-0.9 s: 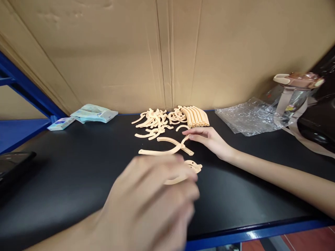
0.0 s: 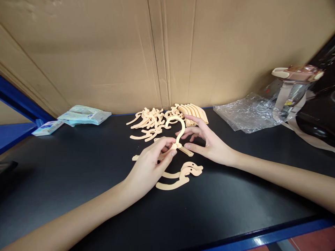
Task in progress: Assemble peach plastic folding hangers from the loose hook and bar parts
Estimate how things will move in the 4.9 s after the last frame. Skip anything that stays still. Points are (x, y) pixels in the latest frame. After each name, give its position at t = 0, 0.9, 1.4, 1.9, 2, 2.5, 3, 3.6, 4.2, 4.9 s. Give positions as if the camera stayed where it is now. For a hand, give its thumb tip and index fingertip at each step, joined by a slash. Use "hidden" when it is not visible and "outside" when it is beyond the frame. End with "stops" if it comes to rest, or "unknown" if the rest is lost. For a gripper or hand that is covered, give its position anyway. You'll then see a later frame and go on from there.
peach plastic hanger hook: (182, 123) (166, 127) (171, 129) (177, 137) (176, 137) (180, 137) (180, 135) (179, 131) (177, 129) (171, 130)
peach curved hanger bar: (156, 155) (149, 152) (149, 158) (150, 163) (150, 163) (153, 165) (155, 164) (156, 159) (159, 157) (162, 151)
peach curved hanger bar: (176, 146) (182, 151) (185, 155) (185, 151) (185, 151) (185, 153) (187, 152) (187, 151) (186, 150) (191, 143)
left hand: (176, 150)/(178, 146) (168, 143)/(165, 141) (170, 146)/(165, 152) (172, 152)/(174, 155) (173, 153)/(174, 155) (174, 155)/(174, 159) (176, 155)/(172, 159) (174, 149)/(173, 153) (172, 146)/(173, 146) (169, 153)/(172, 147)
right hand: (185, 144)/(180, 118) (189, 140)/(184, 143) (184, 156)/(198, 153) (184, 156)/(194, 150) (184, 156)/(194, 149) (185, 157)/(193, 151) (187, 156)/(194, 151) (185, 153)/(195, 151) (184, 149)/(194, 152) (188, 132)/(208, 141)

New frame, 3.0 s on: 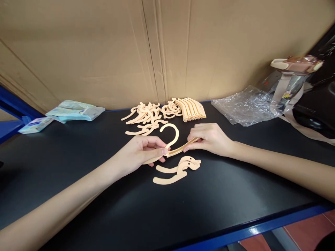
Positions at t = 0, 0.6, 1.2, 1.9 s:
peach plastic hanger hook: (176, 130) (175, 125) (173, 123) (168, 124)
peach curved hanger bar: (151, 160) (152, 155) (155, 153) (158, 146)
peach curved hanger bar: (184, 146) (184, 146) (183, 145) (188, 138)
left hand: (172, 150)/(169, 155) (170, 144)/(170, 148) (168, 141)/(170, 141) (166, 148)/(169, 142)
right hand: (184, 151)/(191, 146) (182, 148)/(192, 146) (181, 144)/(191, 147) (185, 127)/(205, 135)

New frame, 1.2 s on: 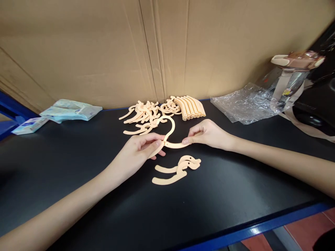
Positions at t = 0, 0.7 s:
peach curved hanger bar: (153, 153) (157, 146)
peach curved hanger bar: (182, 144) (187, 137)
left hand: (167, 141)/(169, 140) (165, 148)/(168, 142)
right hand: (180, 143)/(191, 146) (184, 126)/(205, 134)

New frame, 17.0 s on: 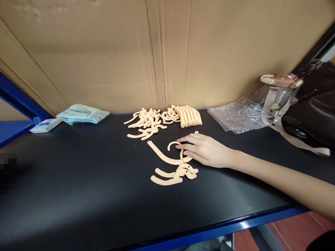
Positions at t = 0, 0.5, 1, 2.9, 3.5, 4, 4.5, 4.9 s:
peach plastic hanger hook: (177, 143) (177, 142) (178, 144) (193, 140) (193, 140) (193, 140) (188, 138) (185, 137)
peach curved hanger bar: (193, 148) (193, 148) (193, 148) (201, 147) stops
peach notched hanger end piece: (173, 181) (173, 181) (173, 181) (173, 173) (173, 173) (170, 172) (148, 142) (140, 141)
right hand: (185, 153)/(177, 149) (186, 152)/(178, 148) (186, 159)/(180, 159) unknown

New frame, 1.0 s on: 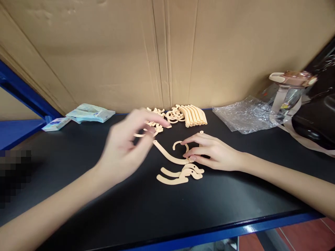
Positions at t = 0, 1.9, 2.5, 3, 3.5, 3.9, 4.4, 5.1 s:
peach plastic hanger hook: (184, 143) (199, 140) (199, 140) (199, 140) (194, 138) (191, 137) (196, 134) (200, 132)
peach curved hanger bar: (169, 156) (173, 152) (173, 152) (173, 152) (172, 151) (170, 152) (172, 151) (176, 150)
peach curved hanger bar: (199, 148) (207, 147) (207, 147) (207, 147) (205, 147) (207, 145) (207, 142) (207, 141)
peach notched hanger end piece: (179, 181) (178, 172) (178, 173) (176, 171) (154, 141) (146, 140) (147, 143) (149, 144)
left hand: (162, 134)/(173, 132) (175, 175)/(183, 172) (175, 175)/(183, 172) (173, 170)/(179, 170) (153, 138)/(158, 142) (159, 134)/(145, 150) (158, 139)/(149, 150) (160, 142)/(149, 151)

